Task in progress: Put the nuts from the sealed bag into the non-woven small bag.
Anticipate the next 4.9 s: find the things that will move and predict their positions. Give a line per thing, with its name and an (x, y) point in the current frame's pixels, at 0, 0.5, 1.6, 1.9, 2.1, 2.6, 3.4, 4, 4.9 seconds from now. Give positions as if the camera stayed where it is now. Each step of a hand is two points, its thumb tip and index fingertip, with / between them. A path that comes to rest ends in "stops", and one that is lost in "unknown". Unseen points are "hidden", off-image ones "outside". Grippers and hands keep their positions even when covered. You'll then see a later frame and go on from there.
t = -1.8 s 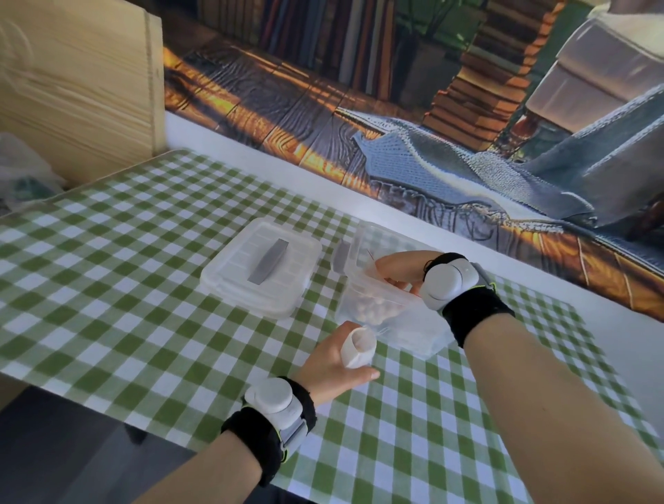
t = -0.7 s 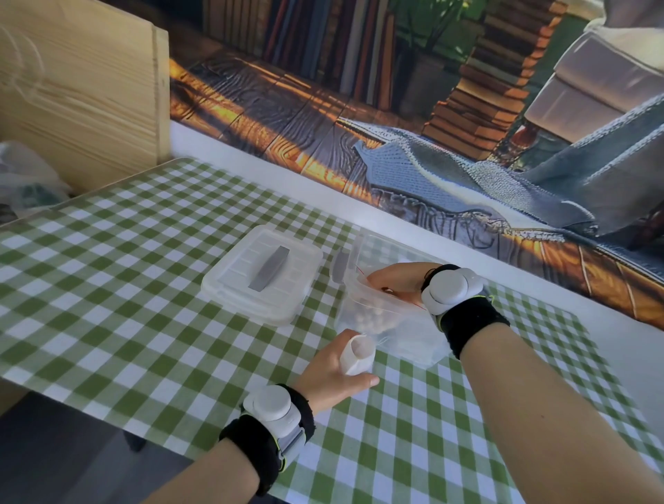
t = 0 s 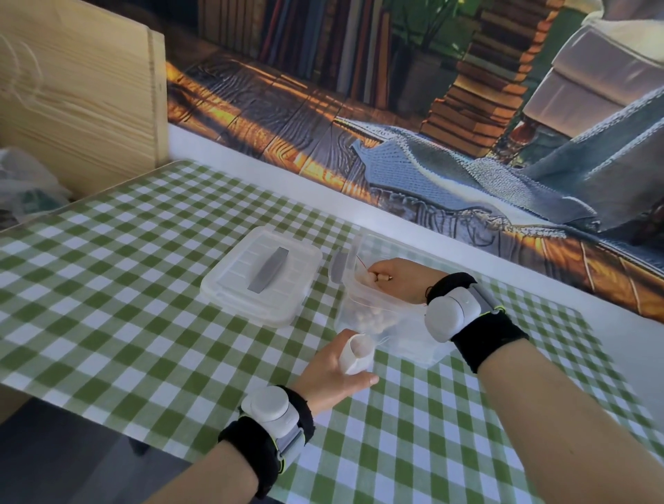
handful of round beige nuts: (383, 277) (383, 273) (375, 337) (389, 337) (391, 353) (380, 355) (373, 340) (357, 353) (359, 354)
left hand: (377, 370)/(372, 344) (377, 370)/(371, 341) (376, 374)/(371, 349) (376, 375)/(372, 349) (376, 375)/(371, 347) (371, 373)/(368, 347) (379, 379)/(374, 339) (376, 382)/(369, 352) (361, 383)/(368, 348)
right hand: (376, 277)/(371, 286) (379, 277)/(368, 279) (370, 339)/(357, 325) (366, 332)/(375, 337) (375, 322)/(370, 343) (373, 333)/(372, 337) (361, 338)/(350, 339) (368, 336)/(378, 346) (406, 318)/(391, 309)

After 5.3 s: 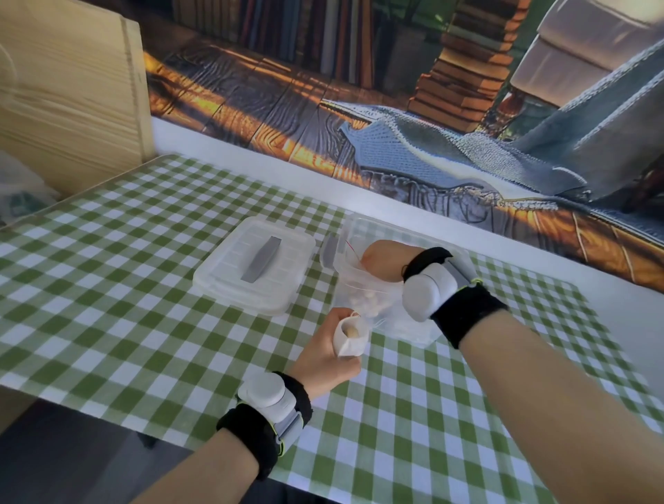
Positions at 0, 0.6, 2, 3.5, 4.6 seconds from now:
handful of round beige nuts: hidden hidden (381, 319) (360, 324) (354, 336)
left hand: (354, 360)/(361, 325) (356, 356)/(362, 323) (361, 357)/(362, 323) (368, 358)/(363, 322) (373, 362)/(367, 334)
right hand: (364, 262)/(374, 275) (360, 281)/(355, 287) (373, 303)/(361, 302) (349, 324)/(346, 320) (378, 326)/(352, 312)

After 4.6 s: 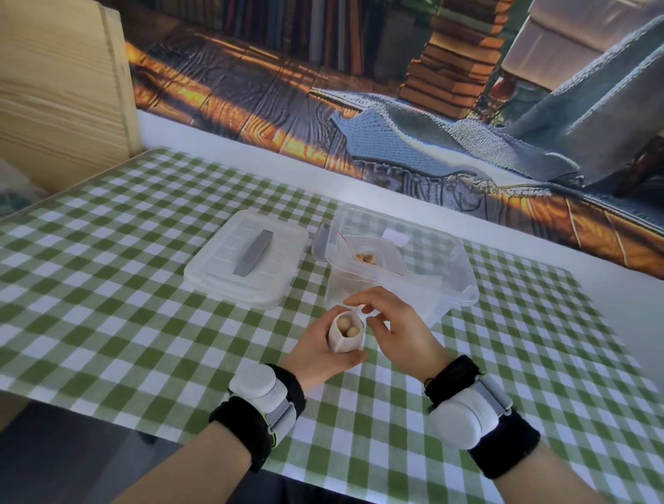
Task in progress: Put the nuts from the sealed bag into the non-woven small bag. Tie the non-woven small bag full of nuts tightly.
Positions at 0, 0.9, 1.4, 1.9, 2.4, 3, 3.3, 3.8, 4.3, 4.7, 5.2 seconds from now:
small white non-woven drawstring bag: (345, 334) (349, 340) (353, 333) (358, 340) (359, 347) (357, 349) (352, 351) (352, 368) (363, 351) (433, 368) (505, 353)
left hand: (367, 353)/(361, 325) (371, 348)/(370, 325) (387, 351)/(368, 329) (385, 326)/(377, 325) (373, 325)/(379, 333) (380, 329)/(377, 324) (375, 323)/(378, 333) (380, 330)/(378, 350) (375, 358)/(385, 333) (443, 362)/(429, 350) (443, 337)/(438, 341)
right hand: (371, 317)/(345, 303) (371, 314)/(367, 317) (374, 317)/(369, 319) (378, 316)/(373, 317) (385, 312)/(379, 315) (386, 306)/(383, 308) (382, 309)/(381, 311) (374, 304)/(373, 306) (438, 326)/(437, 328) (451, 390)/(455, 355) (525, 361)/(531, 361)

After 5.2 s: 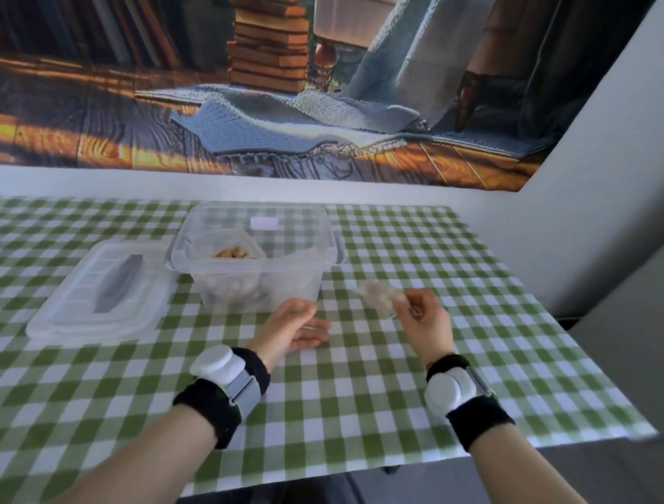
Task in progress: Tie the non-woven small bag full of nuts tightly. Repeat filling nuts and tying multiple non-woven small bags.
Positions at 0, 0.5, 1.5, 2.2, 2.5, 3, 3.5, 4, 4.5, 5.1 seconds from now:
small white non-woven drawstring bag: (381, 297) (383, 279) hidden (367, 283) stops
small white non-woven drawstring bag: hidden hidden hidden hidden hidden (289, 245) (298, 249) (298, 223) (254, 342) (241, 334)
left hand: (317, 303)/(321, 308) (296, 317)/(304, 320) (271, 318)/(275, 323) (265, 312)/(271, 317) (265, 311)/(270, 315) (265, 311)/(271, 316) (263, 311)/(268, 315) (261, 303)/(268, 310) (223, 330)/(232, 328) (242, 321)/(243, 336)
right hand: (397, 299)/(403, 297) (378, 296)/(394, 294) (312, 256)/(309, 249) (312, 253)/(310, 256) (307, 266)/(313, 263) (298, 238)/(305, 233) (295, 226)/(291, 232) (321, 210)/(316, 204) (278, 330)/(275, 328) (230, 339)/(245, 332)

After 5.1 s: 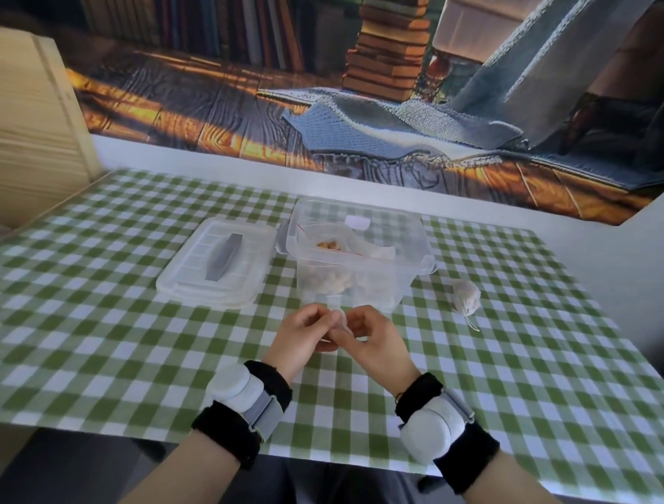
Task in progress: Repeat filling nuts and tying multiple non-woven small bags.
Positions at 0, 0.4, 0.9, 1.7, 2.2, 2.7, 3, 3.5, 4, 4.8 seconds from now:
small white non-woven drawstring bag: (338, 322) (342, 331) (344, 323) (337, 320) (331, 314) (313, 298) stops
left hand: (341, 310)/(340, 324) (337, 307)/(328, 321) (372, 352)/(343, 284) (359, 334)/(350, 311) (360, 333)/(344, 303) (340, 313)/(326, 287) (339, 313)/(324, 285) (335, 312)/(320, 276) stops
right hand: (330, 325)/(340, 321) (354, 320)/(357, 324) (351, 316)/(358, 323) (357, 329)/(331, 312) (336, 319)/(339, 319) (324, 237)/(329, 256) (324, 236)/(334, 247) (316, 259)/(323, 269) (316, 260)/(321, 267) (322, 251)/(319, 259)

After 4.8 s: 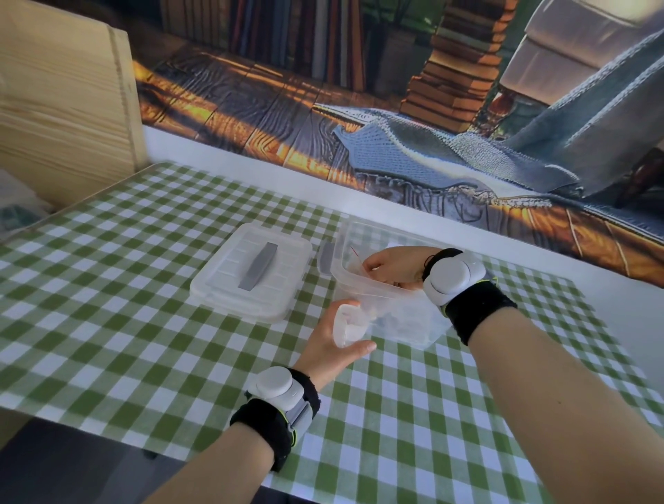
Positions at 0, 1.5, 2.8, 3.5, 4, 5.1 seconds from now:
small white non-woven drawstring bag: (350, 325) (356, 338) stops
handful of round beige nuts: hidden (382, 320) (389, 323) (397, 331) (403, 337) hidden
left hand: (379, 344)/(365, 304) (384, 356)/(376, 328) (380, 350)/(371, 321) (376, 350)/(369, 327) (380, 352)/(368, 330) (377, 351)/(371, 322)
right hand: (365, 277)/(359, 284) (368, 318)/(358, 313) (368, 313)/(355, 310) (378, 309)/(384, 319) (393, 321)/(379, 317) (357, 320)/(352, 318)

